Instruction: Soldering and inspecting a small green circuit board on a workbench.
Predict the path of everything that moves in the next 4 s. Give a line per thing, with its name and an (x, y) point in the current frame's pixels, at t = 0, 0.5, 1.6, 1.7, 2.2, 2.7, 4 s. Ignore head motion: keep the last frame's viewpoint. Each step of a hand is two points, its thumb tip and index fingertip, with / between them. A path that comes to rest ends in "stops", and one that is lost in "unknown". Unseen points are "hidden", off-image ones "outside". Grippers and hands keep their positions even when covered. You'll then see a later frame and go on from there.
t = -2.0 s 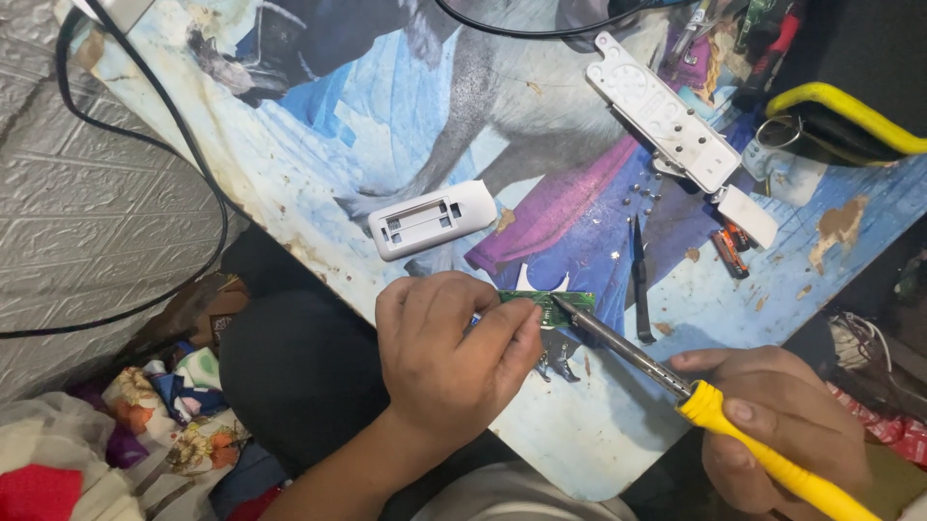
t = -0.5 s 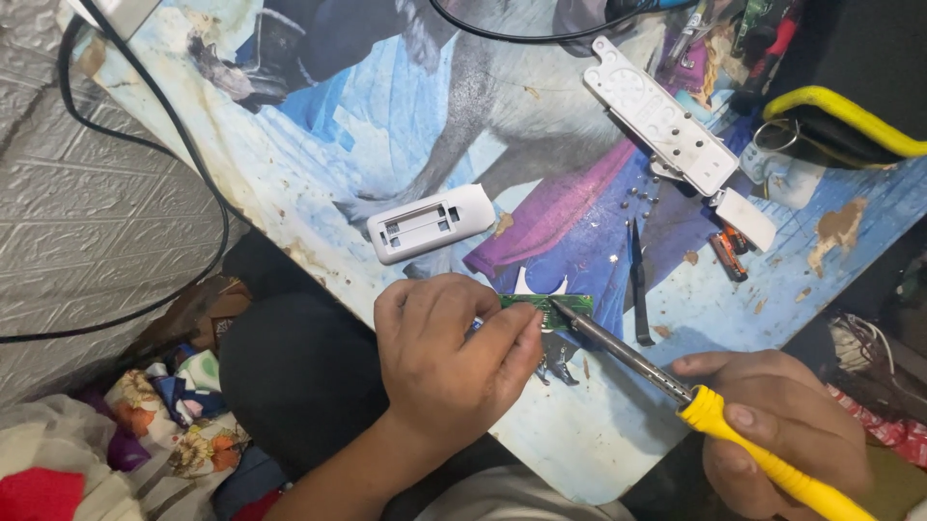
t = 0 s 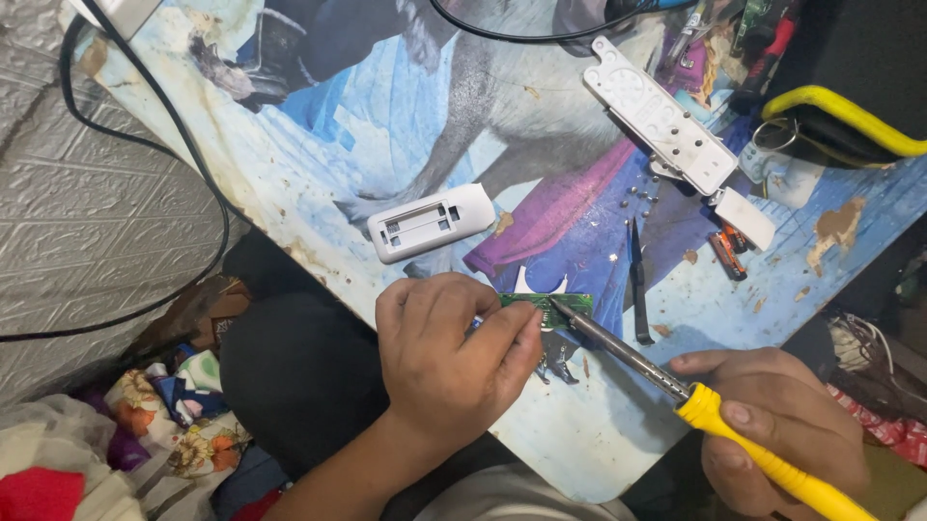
left hand: (531, 307)/(523, 316) (518, 321)/(511, 318) (524, 318)/(519, 318) (526, 317)/(521, 319) (529, 318)/(525, 318) (530, 318)/(525, 317) (530, 326)/(514, 285)
right hand: (730, 436)/(731, 403) (719, 449)/(714, 414) (717, 447)/(712, 413) (714, 445)/(712, 414) (718, 445)/(714, 414) (720, 447)/(716, 416) (731, 444)/(727, 419)

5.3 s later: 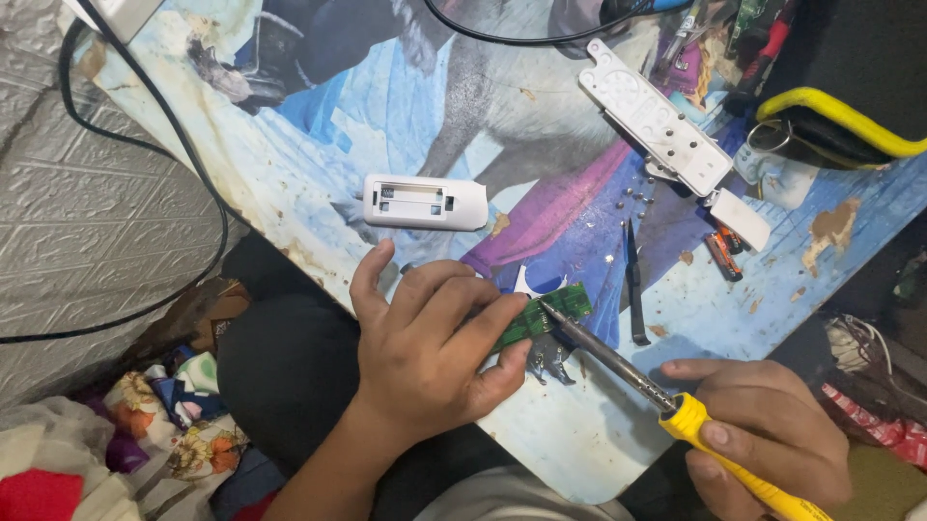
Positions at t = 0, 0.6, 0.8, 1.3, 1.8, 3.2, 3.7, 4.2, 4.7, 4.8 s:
yellow-handled soldering iron: (685, 418) (693, 419) (684, 418) (687, 418) (687, 417) (703, 420) (709, 418) (717, 418) (711, 434) (710, 433)
right hand: (708, 450)/(704, 422) (715, 449)/(711, 420) (709, 452)/(705, 422) (711, 449)/(706, 420) (711, 453)/(706, 422) (726, 447)/(724, 420) (742, 445)/(737, 420) (742, 456)/(754, 423) (755, 473)/(735, 440) (756, 475)/(737, 441)

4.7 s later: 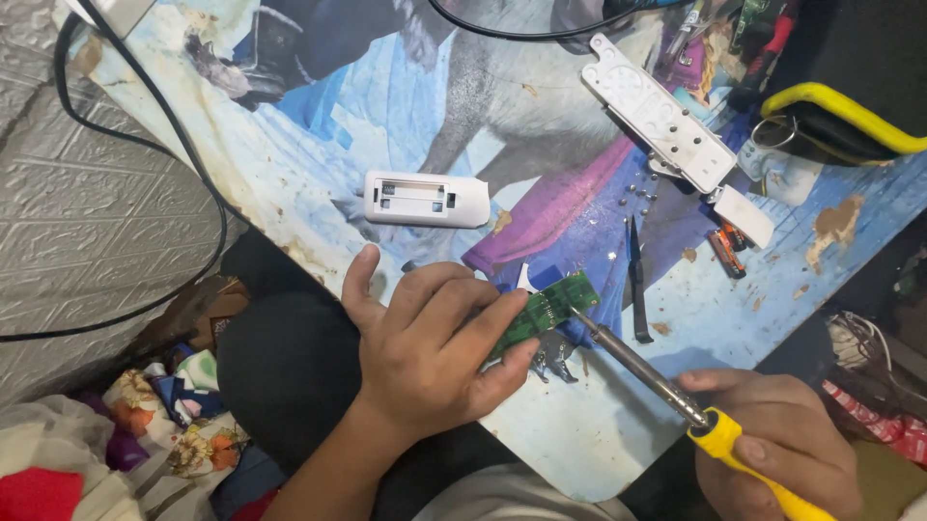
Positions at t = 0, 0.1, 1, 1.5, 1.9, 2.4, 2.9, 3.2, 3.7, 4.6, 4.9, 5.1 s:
yellow-handled soldering iron: (716, 433) (714, 432) (720, 419) (716, 412) (715, 408) (717, 415) (726, 409) (720, 348) (652, 305) stops
left hand: (538, 336)/(521, 307) (538, 336)/(521, 307) (533, 324)/(517, 301) (535, 337)/(523, 308) (529, 328)/(522, 302) (542, 331)/(522, 296) (547, 330)/(526, 308) (548, 330)/(529, 323) (539, 322)/(527, 328) (539, 317)/(545, 308) (540, 320)/(551, 314) (541, 323)/(548, 302)
right hand: (759, 473)/(740, 440) (761, 475)/(742, 440) (760, 457)/(746, 429) (753, 459)/(747, 423) (756, 459)/(744, 421) (764, 457)/(747, 424) (774, 455)/(760, 415) (689, 395)/(690, 383) (600, 361)/(622, 345) (595, 368)/(622, 350) stops

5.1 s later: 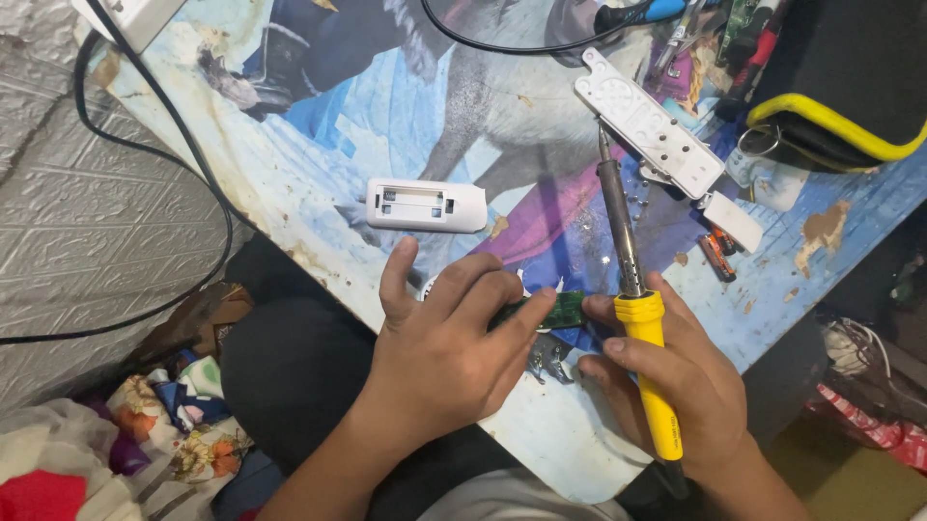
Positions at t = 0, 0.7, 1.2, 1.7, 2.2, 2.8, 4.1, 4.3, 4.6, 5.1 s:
yellow-handled soldering iron: (639, 308) (639, 309) (657, 312) (700, 339) (712, 353) (737, 333) (730, 328) (735, 328) (740, 331) (805, 270)
left hand: (534, 323)/(541, 303) (533, 321)/(548, 308) (529, 333)/(508, 330) (464, 328)/(471, 313) (451, 315)/(458, 301) (460, 304)/(469, 295) (486, 267)/(477, 245) unknown
right hand: (586, 371)/(613, 349) (585, 372)/(613, 348) (598, 371)/(628, 351) (688, 408)/(696, 360) (717, 414)/(696, 360) (730, 387)/(743, 352) (723, 380)/(730, 349) (726, 379)/(735, 350) (724, 387)/(740, 358) (769, 356)/(793, 316)

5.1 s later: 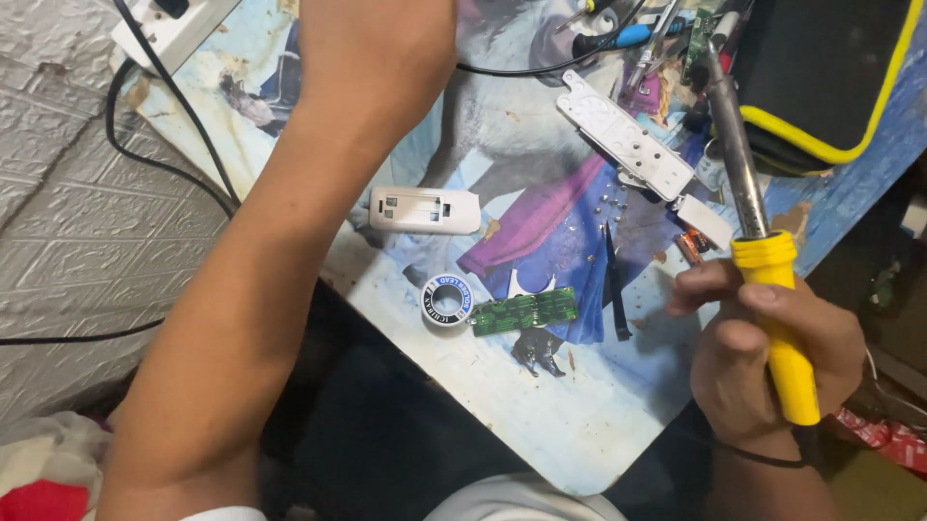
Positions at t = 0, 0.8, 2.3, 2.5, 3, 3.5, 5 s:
yellow-handled soldering iron: (763, 255) (640, 104) (687, 124) (698, 122) (709, 113) (717, 101) (726, 89)
short thin red wire: hidden (503, 162) (460, 127) (477, 135) hidden hidden (483, 249)
left hand: (456, 37)/(454, 33) (467, 186)/(479, 201) (495, 198)/(513, 191) (502, 202)/(512, 194) (511, 205)/(515, 204) (490, 200)/(512, 188) (497, 263)/(491, 269)
right hand: (736, 332)/(757, 297) (547, 214)/(570, 195) (547, 232)/(610, 213) (555, 237)/(630, 216) (561, 237)/(632, 206) (568, 237)/(652, 200) (574, 248)/(660, 208)

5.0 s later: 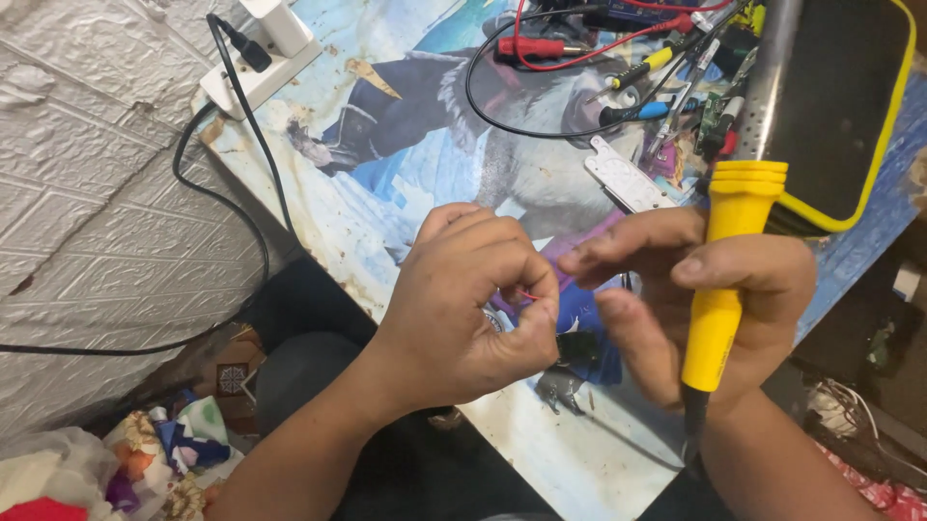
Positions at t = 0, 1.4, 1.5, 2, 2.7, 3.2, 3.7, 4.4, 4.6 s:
yellow-handled soldering iron: (747, 181) (680, 215) (706, 202) (669, 217) (709, 354) (701, 361) (695, 378) (704, 399) (705, 399)
solder spool with blue label: hidden hidden hidden hidden (468, 335) (454, 330) (439, 325) stops
short thin red wire: (526, 295) (513, 291) (499, 285) (512, 296) hidden hidden hidden hidden hidden
left hand: (538, 308)/(534, 314) (523, 310)/(517, 315) (513, 302)/(509, 312) (522, 307)/(516, 314) (503, 389)/(488, 388) (483, 366)/(479, 376) (521, 403)/(514, 403) (536, 407)/(538, 404) (538, 405)/(538, 401)
right hand: (611, 299)/(692, 272) (591, 301)/(631, 298) (611, 296)/(657, 288) (580, 316)/(621, 306) (747, 436)/(732, 379) (735, 432)/(714, 381) (712, 436)/(708, 400) (728, 451)/(719, 423) (731, 457)/(721, 425)

